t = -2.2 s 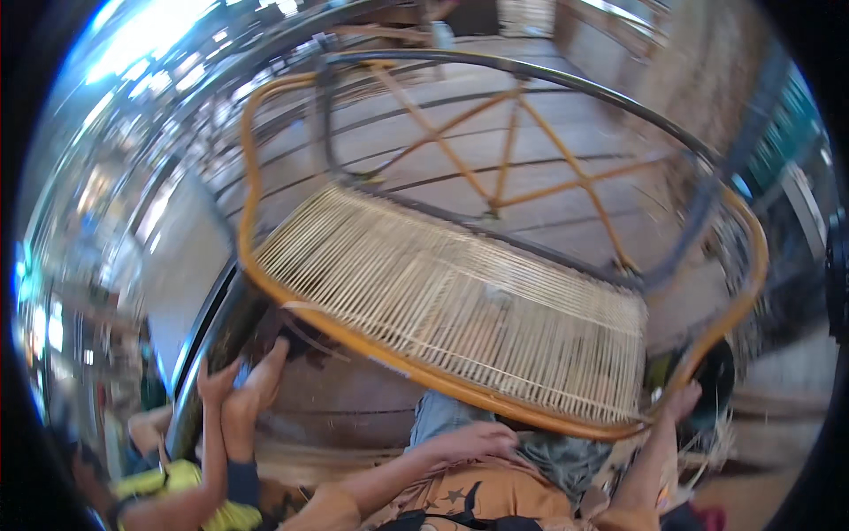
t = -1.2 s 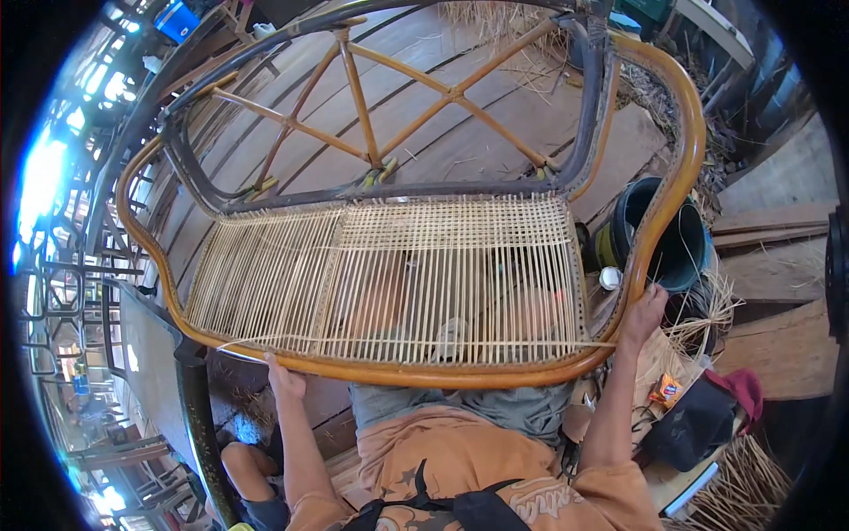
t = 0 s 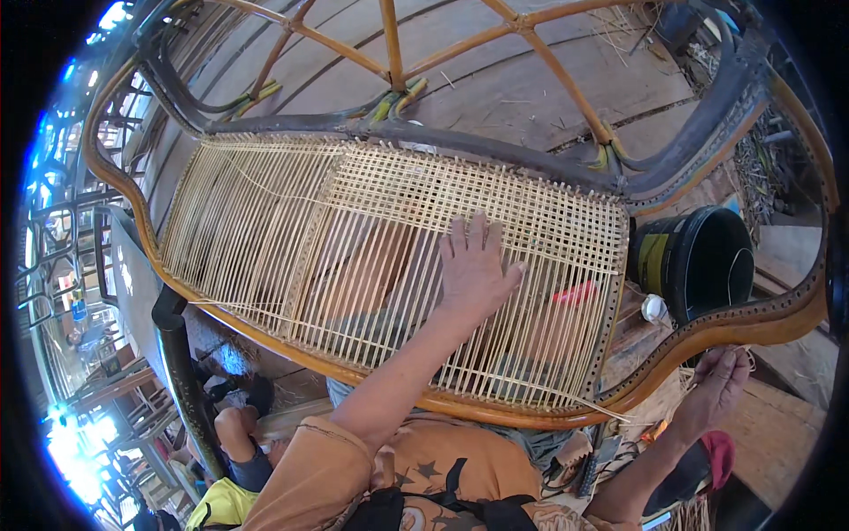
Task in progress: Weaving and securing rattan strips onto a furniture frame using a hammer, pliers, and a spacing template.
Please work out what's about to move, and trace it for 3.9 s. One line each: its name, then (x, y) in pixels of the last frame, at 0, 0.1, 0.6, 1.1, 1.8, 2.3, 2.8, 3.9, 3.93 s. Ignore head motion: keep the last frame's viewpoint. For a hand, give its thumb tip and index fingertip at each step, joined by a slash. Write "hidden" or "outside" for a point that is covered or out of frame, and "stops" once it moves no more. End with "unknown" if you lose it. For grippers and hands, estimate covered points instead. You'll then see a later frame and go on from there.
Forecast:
long thin rattan strip: (738, 345) (729, 340) (679, 342) (610, 294) (607, 304) (603, 309) (603, 309) (610, 330) (607, 328)
left hand: (512, 263)/(492, 223) (508, 274)/(488, 231) (492, 355)/(483, 303) (576, 312)/(571, 299) (585, 300)/(576, 305) (583, 302)/(583, 287) (585, 303)/(581, 303) (583, 320)/(573, 329) (583, 319)/(574, 327)
right hand: (730, 352)/(724, 346) (730, 352)/(725, 345) (673, 351)/(667, 347) (621, 291)/(624, 294) (620, 306)/(621, 311) (617, 318)/(615, 321) (621, 317)/(618, 317) (629, 351)/(629, 347) (627, 350)/(628, 346)

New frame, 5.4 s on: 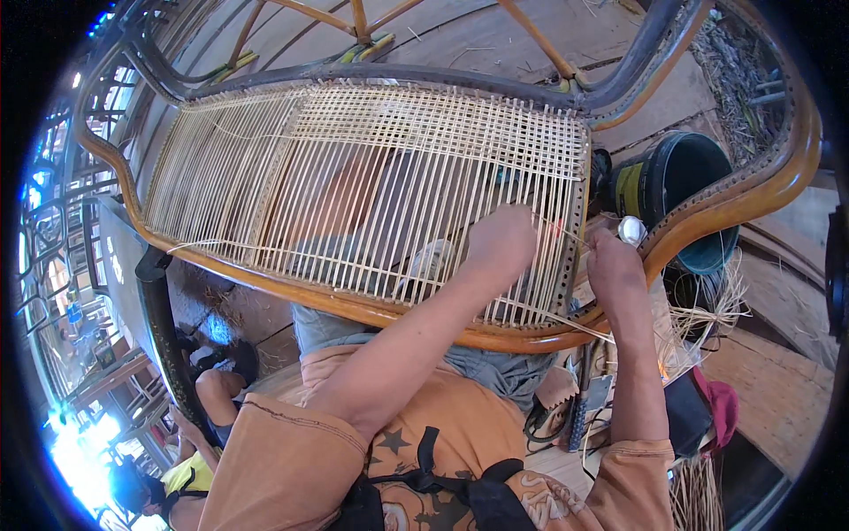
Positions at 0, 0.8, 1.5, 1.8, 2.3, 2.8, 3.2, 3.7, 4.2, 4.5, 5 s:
long thin rattan strip: (568, 235) (560, 229) (557, 224) (550, 222) stops
left hand: (526, 225)/(517, 231) (520, 221)/(512, 225) (514, 220)/(502, 224) (514, 220)/(506, 226) (498, 219)/(494, 226) (494, 216)/(489, 219) (497, 219)/(496, 223) (498, 211)/(496, 215) stops
right hand: (598, 249)/(595, 244) (591, 241)/(593, 241) (590, 237)/(594, 237) (584, 231)/(589, 233) (590, 238)/(595, 235) (593, 238)/(599, 239) (596, 236)/(600, 235) (596, 231)/(600, 228) (597, 229)/(603, 231) (592, 225)/(594, 227) (592, 227)/(595, 232)

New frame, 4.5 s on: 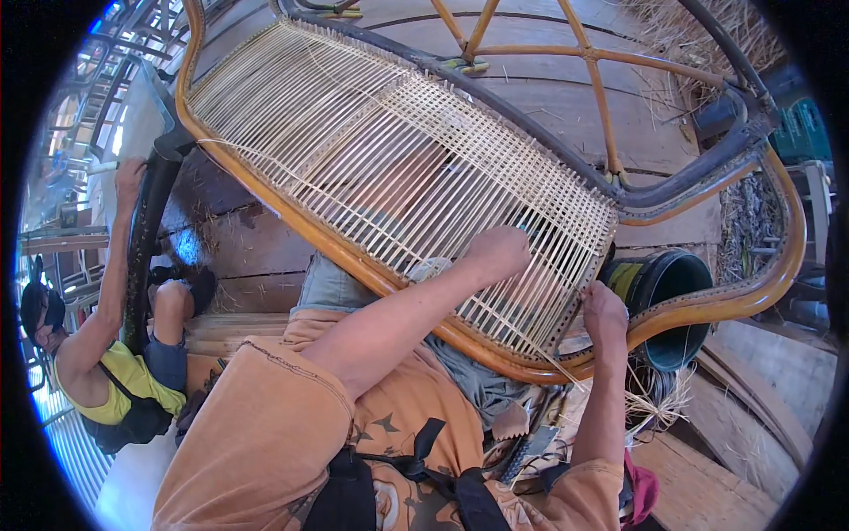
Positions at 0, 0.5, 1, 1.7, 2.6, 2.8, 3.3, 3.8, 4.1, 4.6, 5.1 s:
long thin rattan strip: (557, 275) (560, 276) (559, 276) (552, 271) (554, 276) (555, 275) (513, 236) (486, 193) (527, 222) (435, 146) hidden
left hand: (522, 251)/(518, 253) (520, 254)/(514, 253) (523, 255)/(520, 255) (491, 211)/(486, 212) (499, 223)/(508, 211) (494, 222)/(495, 214) (422, 147)/(427, 138) (462, 142)/(458, 141) (492, 146)/(494, 148) (427, 83)/(433, 92) (516, 283)/(519, 273)
right hand: (592, 293)/(591, 295) (592, 294)/(591, 300) (587, 292)/(591, 295) (610, 311)/(613, 312) (535, 450)/(537, 447) (497, 449)/(499, 447) (492, 444)/(507, 442) (513, 410)/(516, 406) (543, 353)/(546, 353) (534, 383)/(538, 371) (558, 314)/(542, 293)

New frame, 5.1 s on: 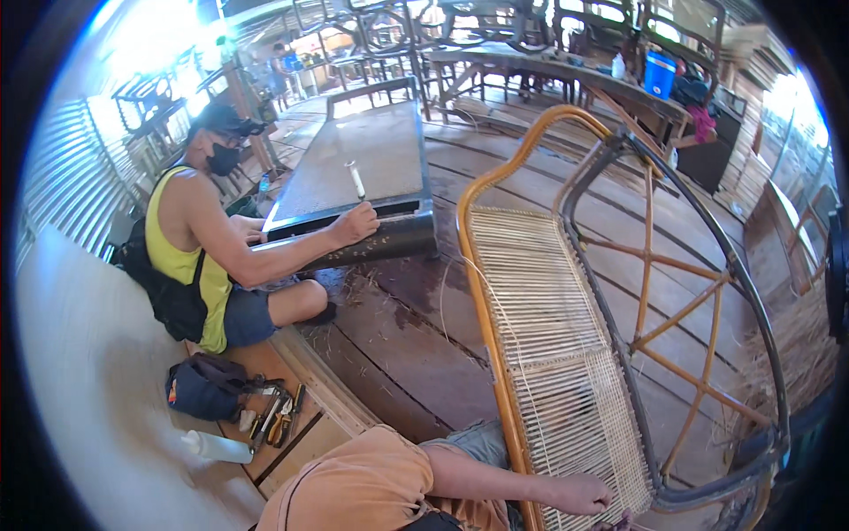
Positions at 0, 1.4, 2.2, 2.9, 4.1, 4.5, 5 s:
long thin rattan strip: hidden (596, 515) (589, 505) (551, 510) (554, 493) (536, 494) (536, 502)
small dark-handled knife: hidden (603, 524) (646, 510) outside (563, 499) (574, 503) (592, 516)
left hand: (603, 509)/(603, 505) (560, 495)/(553, 498) (553, 484)/(555, 476) (488, 489)/(485, 495) (504, 490)/(502, 495) (496, 489)/(493, 494) (491, 492)/(486, 496)
right hand: (623, 528)/(615, 518) (571, 497)/(573, 491) (601, 514)/(602, 515) (618, 524)/(613, 523) (533, 498)/(530, 495) (540, 503)/(544, 496) (569, 507)/(564, 507)

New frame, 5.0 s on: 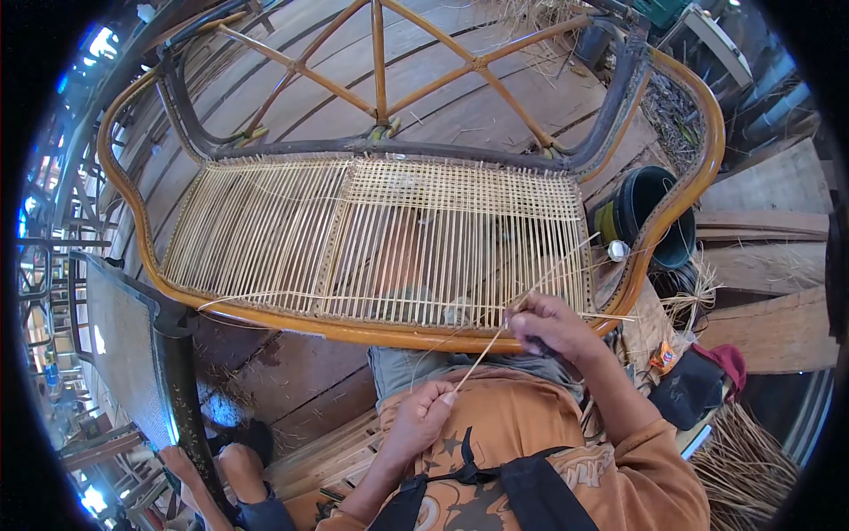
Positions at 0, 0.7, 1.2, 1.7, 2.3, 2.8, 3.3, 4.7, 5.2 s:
long thin rattan strip: (487, 349) (419, 293) (540, 288) (552, 281) (559, 281) (541, 277) (573, 282) (623, 284) (598, 282)
small dark-handled knife: (533, 340) (599, 433) (601, 402) (601, 402) (601, 402) hidden hidden hidden hidden
left hand: (450, 395)/(454, 397) (238, 274)/(242, 270) (232, 263)/(234, 264) (266, 260)/(263, 260) (257, 259)/(255, 261) (393, 245)/(390, 245) (358, 243)/(357, 240) (513, 225)/(495, 205) (553, 294)/(542, 276)
right hand: (514, 317)/(512, 316) (605, 416)/(605, 424) (664, 230)/(656, 233) (692, 249)/(690, 247) (697, 263)/(695, 258) (774, 281)/(777, 280) (789, 318)/(784, 323) (692, 289)/(685, 278) (546, 250)/(549, 253)

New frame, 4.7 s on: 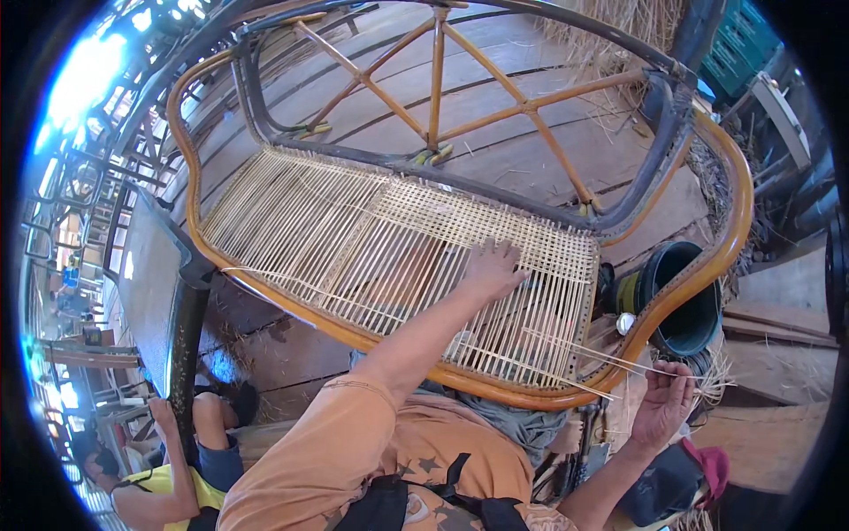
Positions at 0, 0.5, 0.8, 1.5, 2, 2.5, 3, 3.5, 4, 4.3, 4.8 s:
long thin rattan strip: (610, 357) (588, 349) (530, 319) (529, 325) (527, 324) (529, 328) (531, 331) (532, 334) (527, 332) (528, 333) (519, 328)
left hand: (522, 272)/(512, 249) (537, 350)/(534, 329) (509, 312)/(505, 311) (505, 317)/(501, 325) (504, 314)/(506, 309) (502, 325)/(501, 318) (499, 321)/(493, 320) (499, 323)/(493, 325) (496, 322)/(488, 325) (492, 321)/(487, 325) (489, 318)/(483, 322)
right hand: (682, 381)/(678, 367) (544, 304)/(548, 307) (540, 320)/(547, 326) (545, 333)/(549, 333) (542, 330)/(545, 328) (545, 330)/(550, 330) (559, 345)/(565, 348) (565, 348)/(567, 352) (555, 343)/(561, 346) (555, 345)/(560, 349) (550, 341)/(555, 344)

